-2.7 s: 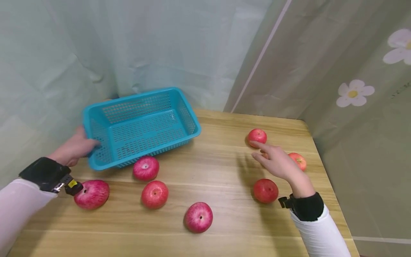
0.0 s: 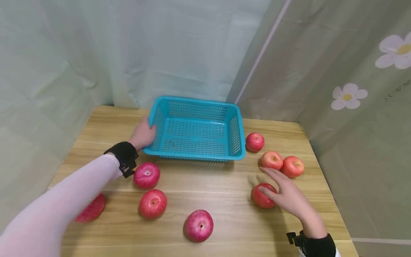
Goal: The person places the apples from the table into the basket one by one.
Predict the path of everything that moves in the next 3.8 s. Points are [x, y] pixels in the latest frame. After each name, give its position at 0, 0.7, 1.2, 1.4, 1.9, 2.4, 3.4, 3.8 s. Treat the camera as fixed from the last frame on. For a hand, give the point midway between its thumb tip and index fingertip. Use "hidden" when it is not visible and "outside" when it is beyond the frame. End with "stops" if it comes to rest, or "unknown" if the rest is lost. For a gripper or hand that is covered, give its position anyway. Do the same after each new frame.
red apple: [265, 196] [264, 195] [264, 195] [264, 195] [263, 195] [264, 193] [250, 153] [230, 135]
right hand: [253, 179] [245, 195] [247, 197] [247, 197] [247, 196] [247, 194] [234, 156] [216, 137]

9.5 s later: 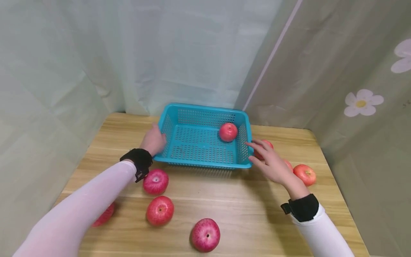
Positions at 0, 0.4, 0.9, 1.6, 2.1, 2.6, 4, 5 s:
right hand: [241, 151] [261, 162] [289, 168] [303, 177] [301, 175] [292, 173] [286, 175] [286, 174]

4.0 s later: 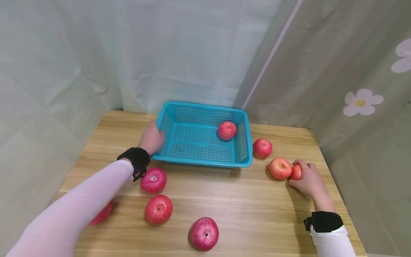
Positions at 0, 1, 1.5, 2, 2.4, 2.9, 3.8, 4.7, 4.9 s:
red-orange apple: [300, 172] [300, 172] [307, 172] [308, 165] [303, 158] [280, 149] [238, 145] [226, 148] [226, 149]
right hand: [285, 174] [285, 173] [293, 173] [294, 164] [289, 156] [265, 144] [223, 144] [211, 150] [211, 153]

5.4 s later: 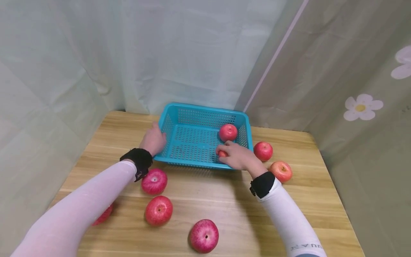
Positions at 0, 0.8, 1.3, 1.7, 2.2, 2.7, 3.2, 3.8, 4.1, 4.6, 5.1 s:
right hand: [211, 157] [212, 159] [210, 157] [210, 155] [210, 151] [220, 138] [223, 137] [225, 139] [226, 138] [251, 141] [266, 147]

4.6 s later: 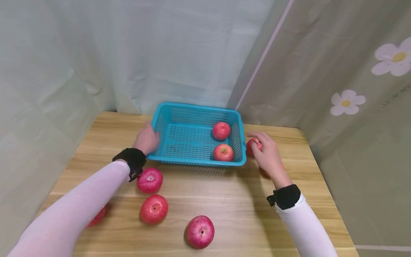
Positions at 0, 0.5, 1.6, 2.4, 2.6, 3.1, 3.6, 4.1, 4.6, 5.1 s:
red-yellow apple: [272, 167] [272, 167] [272, 165] [271, 165] [271, 166] [271, 165] [274, 165] [276, 162] [271, 145] [248, 132]
right hand: [244, 138] [259, 144] [260, 163] [258, 166] [258, 166] [258, 166] [262, 165] [264, 162] [259, 144] [236, 132]

